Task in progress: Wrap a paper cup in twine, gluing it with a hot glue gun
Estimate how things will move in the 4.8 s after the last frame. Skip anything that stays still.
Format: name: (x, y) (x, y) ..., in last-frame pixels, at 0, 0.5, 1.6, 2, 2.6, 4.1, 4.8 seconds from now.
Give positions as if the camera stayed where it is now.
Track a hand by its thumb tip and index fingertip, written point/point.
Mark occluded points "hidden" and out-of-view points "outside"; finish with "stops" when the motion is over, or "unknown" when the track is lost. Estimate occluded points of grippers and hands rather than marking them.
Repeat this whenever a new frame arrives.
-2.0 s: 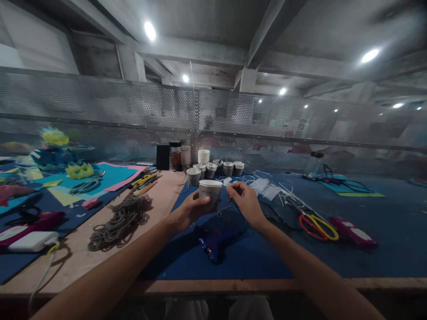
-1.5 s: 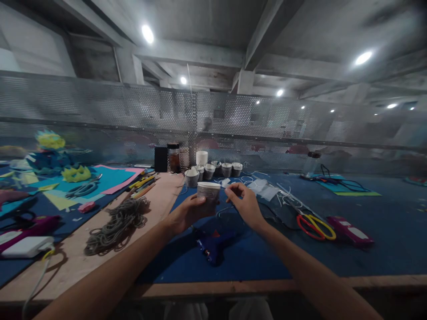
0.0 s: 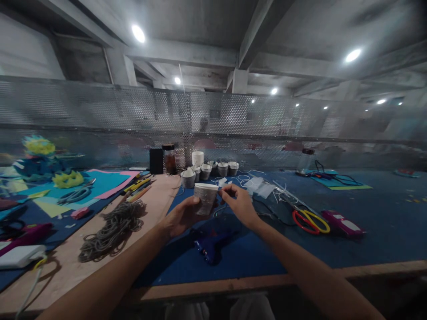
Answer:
twine-wrapped paper cup: (205, 198) (208, 199) (208, 200) (200, 194) (191, 185) (202, 193) (202, 192)
blue hot glue gun: (212, 244) (212, 244) (212, 244) (212, 244) (208, 246) (229, 201) (228, 202)
left hand: (201, 200)/(211, 194) (205, 200)/(215, 193) (206, 201)/(214, 194) (197, 192)/(207, 188) (184, 185)/(199, 183) (203, 198)/(207, 188) (204, 198)/(205, 187)
right hand: (221, 191)/(221, 195) (220, 191)/(221, 195) (220, 192)/(221, 195) (215, 205)/(212, 203) (224, 247)/(209, 237) (225, 208)/(229, 212) (224, 209)/(229, 213)

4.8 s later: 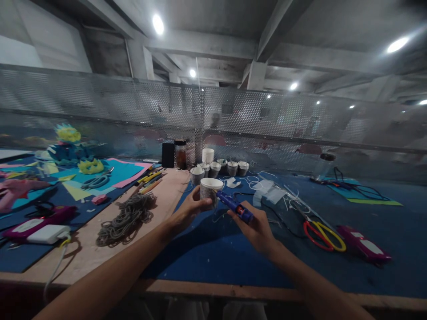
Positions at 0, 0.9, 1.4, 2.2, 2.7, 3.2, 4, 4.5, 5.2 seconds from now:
blue hot glue gun: (236, 207) (239, 205) (240, 204) (240, 204) (241, 203) (241, 202) (216, 246) (221, 246) (221, 246)
left hand: (212, 200)/(214, 188) (209, 199)/(214, 186) (207, 198)/(214, 187) (205, 198)/(214, 189) (202, 198)/(213, 190) (201, 196)/(214, 189) (203, 192)/(208, 184) (211, 201)/(213, 185) (213, 204)/(217, 188)
right hand: (232, 214)/(237, 218) (235, 211)/(241, 216) (235, 210)/(242, 215) (236, 209)/(241, 215) (237, 208)/(240, 214) (236, 207)/(238, 210) (230, 249)/(217, 232) (217, 202)/(219, 201) (233, 187)/(233, 190)

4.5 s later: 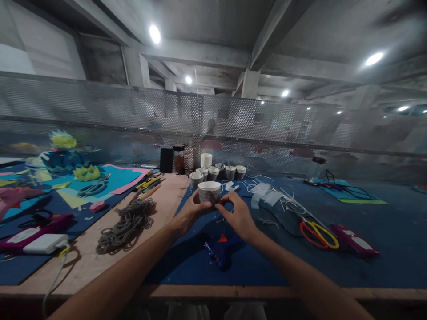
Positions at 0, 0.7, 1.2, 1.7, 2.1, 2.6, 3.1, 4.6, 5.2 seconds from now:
twine-wrapped paper cup: (209, 194) (213, 199) (212, 199) (213, 200) (215, 203) (214, 202) (215, 203) (207, 194) (206, 197)
left hand: (212, 204)/(214, 188) (215, 207)/(218, 192) (213, 205)/(217, 190) (211, 205)/(219, 194) (213, 209)/(220, 196) (212, 207)/(221, 197) (211, 207)/(221, 200) (202, 194)/(210, 190) (203, 195)/(212, 190)
right hand: (218, 205)/(220, 204) (233, 190)/(233, 193) (231, 195)/(231, 199) (234, 191)/(234, 195) (233, 191)/(232, 195) (231, 195)/(231, 199) (232, 193)/(231, 196) (232, 244)/(220, 234) (231, 252)/(220, 239)

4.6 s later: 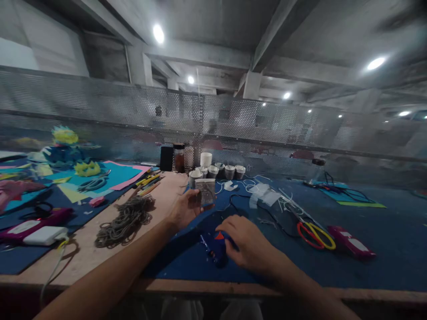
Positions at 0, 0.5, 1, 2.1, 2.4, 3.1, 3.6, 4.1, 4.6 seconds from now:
blue hot glue gun: (216, 246) (222, 250) (236, 201) (230, 208) (229, 210) (230, 209) (233, 207) (236, 206) (240, 203)
right hand: (229, 242)/(217, 231) (228, 250)/(217, 237) (229, 209)/(229, 208) (228, 215)/(232, 218) (227, 216)/(231, 217) (230, 216)/(233, 217) (232, 213)/(236, 218) (233, 211)/(239, 216) (236, 208)/(242, 214)

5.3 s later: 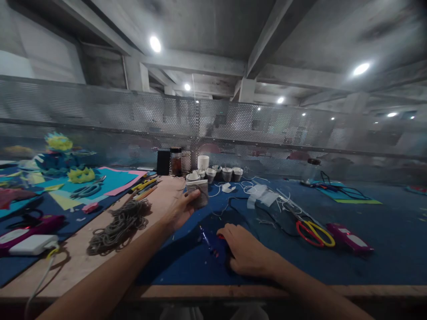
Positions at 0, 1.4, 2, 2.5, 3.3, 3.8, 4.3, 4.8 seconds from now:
twine-wrapped paper cup: (197, 194) (206, 201) (207, 201) (207, 202) (208, 203) stops
left hand: (200, 191)/(203, 188) (210, 203)/(213, 195) (210, 205)/(214, 197) (210, 204)/(215, 197) (209, 204)/(218, 198) (209, 204)/(219, 200) (208, 203)/(218, 197) (207, 202)/(218, 199)
right hand: (229, 254)/(219, 238) (225, 195)/(225, 196) (224, 196)/(224, 199) (226, 193)/(226, 196) stops

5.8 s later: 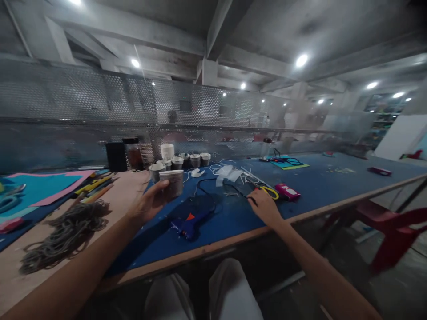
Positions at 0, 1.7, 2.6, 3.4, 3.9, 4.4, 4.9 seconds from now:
red and yellow scissors: (267, 190) (245, 179) (195, 185) (195, 190) stops
right hand: (252, 197)/(249, 195) (237, 186)/(236, 181) (198, 190)/(198, 186) (199, 195)/(199, 191) stops

